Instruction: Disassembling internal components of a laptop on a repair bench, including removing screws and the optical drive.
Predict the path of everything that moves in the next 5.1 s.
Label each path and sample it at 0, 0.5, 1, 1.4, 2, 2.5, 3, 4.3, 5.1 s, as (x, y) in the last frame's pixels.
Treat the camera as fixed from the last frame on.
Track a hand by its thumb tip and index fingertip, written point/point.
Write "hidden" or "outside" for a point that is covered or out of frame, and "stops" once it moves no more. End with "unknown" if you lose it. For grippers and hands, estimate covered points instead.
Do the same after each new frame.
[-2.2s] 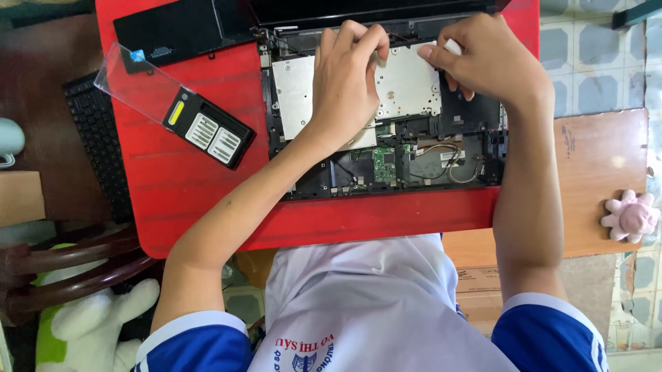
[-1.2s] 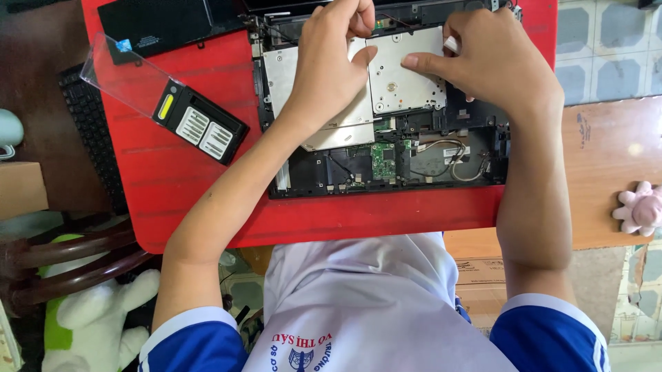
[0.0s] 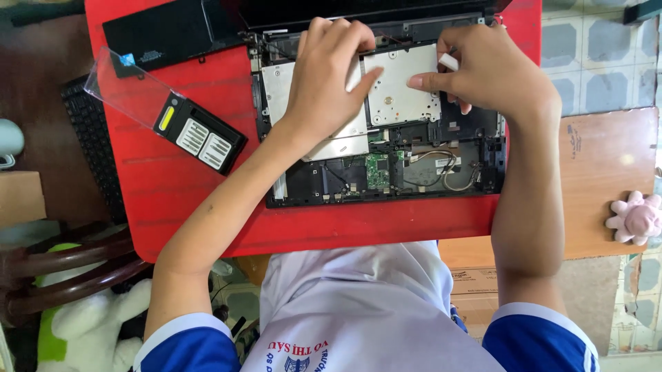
silver optical drive: (368, 97) (369, 95) (373, 93) (366, 94) (363, 94) (355, 99) (359, 98) (361, 47) (353, 71)
white precision screwdriver: (449, 63) (443, 62) (442, 61) (429, 64) (424, 67) (435, 61) hidden (501, 23) (466, 31)
left hand: (383, 69)/(369, 52) (369, 93)/(379, 70) (361, 105)/(378, 69) (360, 102)/(373, 68) (397, 98)/(392, 51) (349, 148)/(367, 63) (354, 142)/(374, 66) (265, 15)/(284, 11) (294, 73)/(301, 58)
right hand: (410, 84)/(449, 77) (404, 86)/(444, 77) (403, 85)/(447, 77) (389, 88)/(430, 83) (384, 86)/(425, 80) (394, 69)/(426, 82) (398, 60)/(435, 88) outside/(493, 25) (419, 20)/(435, 43)

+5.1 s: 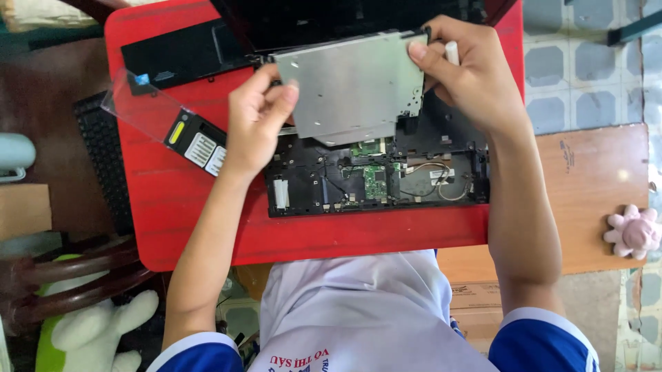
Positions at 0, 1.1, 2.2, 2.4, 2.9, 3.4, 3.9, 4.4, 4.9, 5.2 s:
silver optical drive: (352, 88) (351, 99) (326, 110) (326, 93) (342, 110) stops
metal drive cover with yellow label: hidden hidden (325, 102) (323, 90) (341, 109) stops
white precision screwdriver: (452, 54) (450, 65) (426, 102) (426, 88) (448, 50) (439, 54) (407, 117) (406, 117) (402, 123) hidden
left hand: (298, 90)/(304, 77) (297, 95)/(306, 82) (272, 97)/(307, 93) (280, 122)/(286, 108) (315, 146)/(321, 124) (313, 141)/(323, 77) (302, 117)/(293, 70) (304, 124)/(296, 71) stops
right hand: (410, 44)/(425, 64) (402, 64)/(436, 83) (376, 132)/(382, 108) (414, 107)/(382, 97) (419, 44)/(418, 52) (418, 52)/(423, 68) (385, 131)/(393, 129) (378, 135)/(403, 128) (375, 136)/(394, 130) (372, 132)/(381, 139)

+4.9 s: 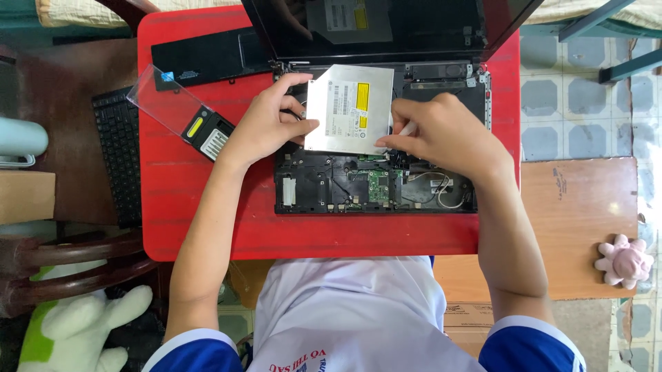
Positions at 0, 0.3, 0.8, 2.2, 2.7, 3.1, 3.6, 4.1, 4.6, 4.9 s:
left hand: (314, 128)/(314, 80) (314, 128)/(314, 81) (313, 129)/(312, 83) (316, 121)/(309, 84) (327, 130)/(314, 81) stops
right hand: (383, 140)/(401, 136) (381, 136)/(388, 144) (383, 152)/(367, 146) (402, 134)/(401, 131) (393, 134)/(382, 122) (380, 132)/(408, 141) (383, 137)/(383, 126) (401, 140)/(389, 128) (398, 135)/(392, 122) (391, 138)/(390, 128)

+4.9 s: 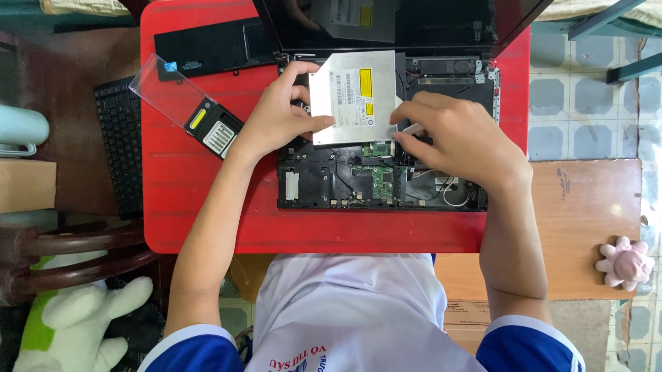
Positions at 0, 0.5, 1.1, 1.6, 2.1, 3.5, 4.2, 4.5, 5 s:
white precision screwdriver: (413, 129) (414, 130) (422, 127) (444, 95) (484, 64) (494, 60) (485, 55) (409, 75) (331, 48)
right hand: (398, 134)/(397, 123) (394, 134)/(397, 126) (408, 134)/(400, 121) (428, 93)/(426, 96) (463, 56)/(464, 63) (474, 55)/(474, 59) (463, 42)/(467, 57) (384, 68)/(400, 78) (308, 48)/(328, 53)

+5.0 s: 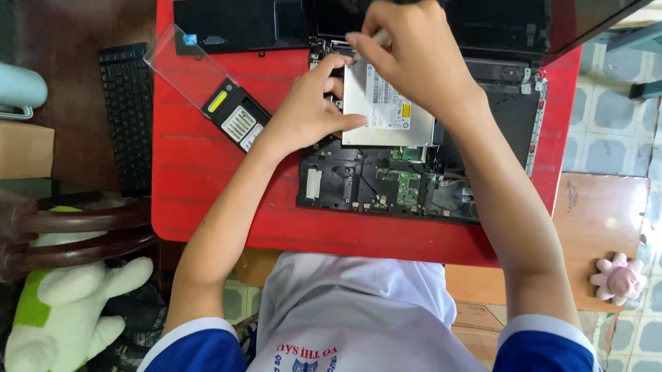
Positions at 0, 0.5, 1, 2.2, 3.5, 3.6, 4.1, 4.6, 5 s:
silver optical drive: (387, 107) (383, 109) (383, 112) (407, 93) (412, 112) stops
metal drive cover with yellow label: (385, 105) (380, 110) (380, 113) (400, 95) (400, 102) stops
white precision screwdriver: (376, 39) (374, 50) (370, 51) (505, 80) (490, 96) (490, 97) (473, 134) (466, 137) (466, 138)
left hand: (367, 124)/(353, 62) (367, 122)/(351, 65) (367, 120)/(354, 64) (381, 125)/(366, 55) (412, 154)/(416, 76) (412, 156)/(412, 80) (415, 160)/(411, 81) (411, 160)/(409, 86) (413, 160)/(405, 89)
right hand: (351, 37)/(372, 44) (354, 44)/(371, 48) (364, 55)/(363, 46) (506, 61)/(517, 87) (479, 85)/(479, 83) (480, 86)/(479, 82) (471, 125)/(442, 102) (468, 126)/(436, 109) (468, 127)/(436, 109)

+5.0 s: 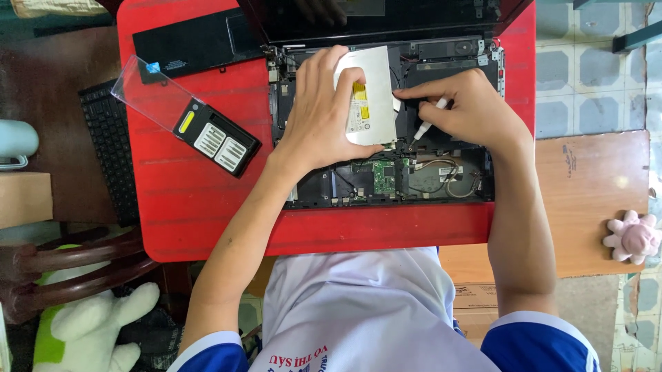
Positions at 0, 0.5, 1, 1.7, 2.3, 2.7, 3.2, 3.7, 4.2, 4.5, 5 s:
metal drive cover with yellow label: (362, 97) (365, 97) (365, 100) (361, 101) (362, 101) (361, 92) (355, 80) (330, 107) (318, 106) (319, 103) (369, 88)
white precision screwdriver: (430, 118) (429, 119) (427, 123) (427, 123) (429, 125) (429, 125) (431, 125) (433, 122) (433, 108) (441, 100) (425, 104)
left hand: (383, 148)/(359, 80) (386, 147)/(362, 80) (378, 150)/(371, 84) (367, 151)/(367, 91) (367, 152)/(366, 91) (366, 142)/(363, 87) (321, 156)/(330, 46) (254, 121)/(379, 66) (250, 104)/(368, 69) (270, 112)/(366, 68) (386, 175)/(354, 51)
right hand: (430, 107)/(397, 94) (429, 108)/(397, 93) (421, 111)/(394, 99) (422, 112)/(395, 99) (427, 117)/(394, 100) (427, 118)/(395, 101) (428, 118)/(394, 101) (430, 112)/(401, 105) (429, 92)/(414, 89) (436, 78)/(426, 75) (437, 81)/(428, 75)

